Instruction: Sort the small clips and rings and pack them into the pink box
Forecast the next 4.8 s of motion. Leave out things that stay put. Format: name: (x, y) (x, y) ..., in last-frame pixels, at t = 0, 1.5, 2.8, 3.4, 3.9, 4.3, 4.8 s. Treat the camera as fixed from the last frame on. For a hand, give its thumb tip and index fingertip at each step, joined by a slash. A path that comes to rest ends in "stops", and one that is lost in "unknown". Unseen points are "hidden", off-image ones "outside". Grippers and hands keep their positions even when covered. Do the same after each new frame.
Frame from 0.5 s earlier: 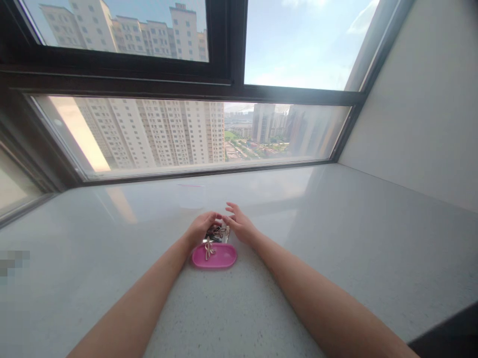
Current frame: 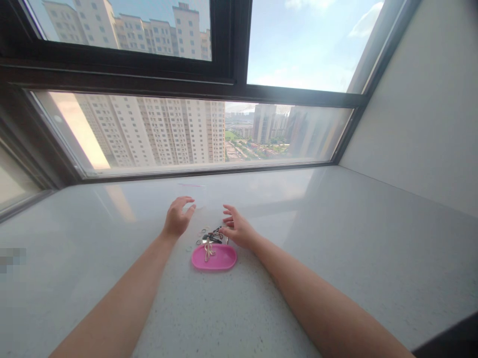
rabbit-shaped wire hair clip: (208, 251) (208, 251) hidden (195, 226) stops
rabbit-shaped wire hair clip: hidden hidden hidden (225, 218) (217, 226) stops
left hand: (196, 207)/(197, 201) (202, 214)/(207, 209) (197, 248)/(204, 247) (195, 234)/(196, 233) (199, 235)/(196, 238) (200, 237)/(199, 235) (197, 236)/(194, 217)
right hand: (221, 231)/(223, 207) (226, 231)/(220, 226) (219, 238)/(216, 235) (226, 220)/(226, 219) (211, 233)/(213, 233) (211, 229)/(214, 229) (210, 235)/(210, 216)

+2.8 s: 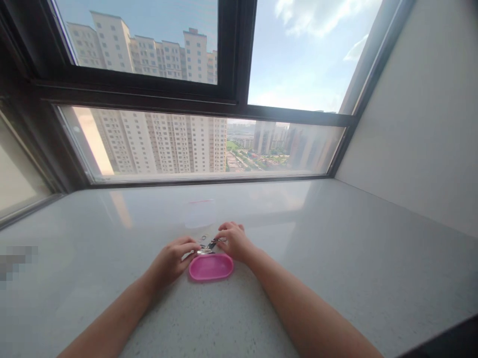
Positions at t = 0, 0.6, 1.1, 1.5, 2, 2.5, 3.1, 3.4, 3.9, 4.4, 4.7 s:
rabbit-shaped wire hair clip: hidden (196, 231) (194, 234) (195, 234) (196, 232) (194, 232) (196, 235) (199, 237) (199, 238) (200, 242) (200, 241)
rabbit-shaped wire hair clip: hidden (224, 225) (217, 232) (218, 231) (214, 231) (211, 233) (210, 235) (210, 236) (211, 236) (208, 241) (210, 241)
left hand: (198, 253)/(204, 252) (196, 239)/(197, 239) (200, 240)/(197, 243) (201, 241)/(199, 240) (198, 241)/(196, 223) (196, 245)/(193, 229) (198, 248)/(196, 223) (200, 250)/(198, 224) (201, 250)/(198, 227) stops
right hand: (218, 245)/(215, 242) (226, 227)/(225, 226) (211, 239)/(213, 239) (212, 234)/(213, 236) (210, 240)/(210, 223) (207, 251)/(207, 224) (207, 254)/(207, 226) (209, 250)/(206, 225) (209, 251)/(208, 225) (207, 257)/(203, 229) (209, 255)/(205, 228)

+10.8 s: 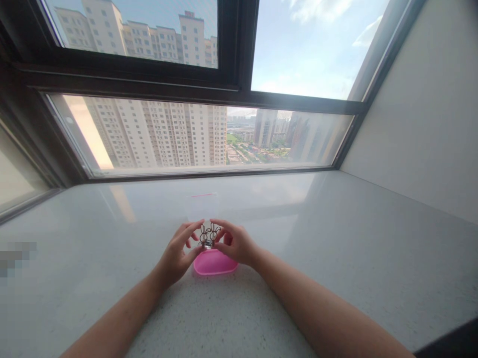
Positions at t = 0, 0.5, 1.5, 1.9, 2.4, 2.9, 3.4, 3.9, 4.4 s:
rabbit-shaped wire hair clip: (204, 234) (204, 234) (206, 238) (206, 238) (207, 237) (203, 242) (201, 235) (205, 233) (215, 210)
rabbit-shaped wire hair clip: (214, 233) (214, 232) (211, 237) (210, 237) (211, 236) (208, 240) (206, 236) (208, 234) (217, 211)
left hand: (204, 244)/(205, 222) (203, 244)/(204, 222) (206, 248)/(208, 224) (205, 248)/(206, 225) (208, 249)/(209, 224) (202, 236)/(205, 236) (197, 231)/(198, 233) (197, 232)/(201, 236) (193, 226)/(195, 230)
right hand: (216, 248)/(210, 222) (216, 247)/(211, 222) (207, 256)/(205, 226) (206, 255)/(202, 226) (206, 254)/(203, 226) (208, 259)/(202, 227) (208, 245)/(210, 249) (214, 240)/(215, 245) (222, 214)/(223, 220)

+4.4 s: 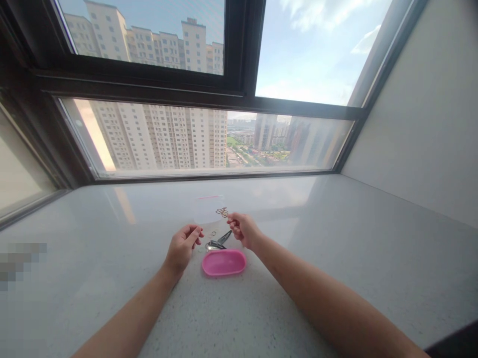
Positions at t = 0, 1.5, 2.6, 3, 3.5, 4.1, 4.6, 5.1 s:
slim beige hair clip: hidden hidden (212, 247) (215, 238) (214, 233) (208, 239) (197, 235) (198, 237)
slim beige hair clip: hidden (240, 241) (238, 229) (239, 231) (238, 235) (237, 230) (239, 231) (239, 227)
left hand: (201, 228)/(203, 231) (211, 248)/(219, 245) (214, 247)/(218, 249) (212, 241)/(213, 242) (209, 239)/(215, 232) (215, 244)/(207, 249) (210, 238)/(204, 247) (209, 240)/(202, 245)
right hand: (229, 216)/(230, 221) (247, 238)/(235, 235) (242, 237)/(235, 230) (241, 239)/(234, 234) (239, 245)/(241, 241) (233, 235)/(238, 243) (233, 240)/(238, 244) (236, 229)/(237, 241)

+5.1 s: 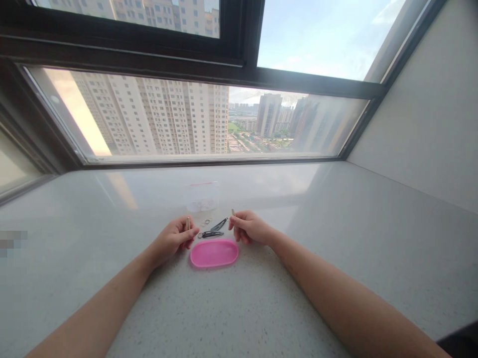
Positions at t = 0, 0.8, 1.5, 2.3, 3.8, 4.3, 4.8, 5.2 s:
slim beige hair clip: (188, 226) (193, 221) (193, 219) (191, 215) stops
left hand: (200, 229)/(193, 234) (198, 226)/(184, 233) (198, 224)/(200, 226) (196, 222)/(197, 219) (195, 221)/(199, 219) (194, 218)/(196, 225) (196, 222)/(199, 225) (196, 222)/(199, 225)
right hand: (229, 218)/(231, 230) (234, 227)/(230, 224) (232, 223)/(228, 223) (229, 224)/(227, 228) (228, 220)/(229, 228) stops

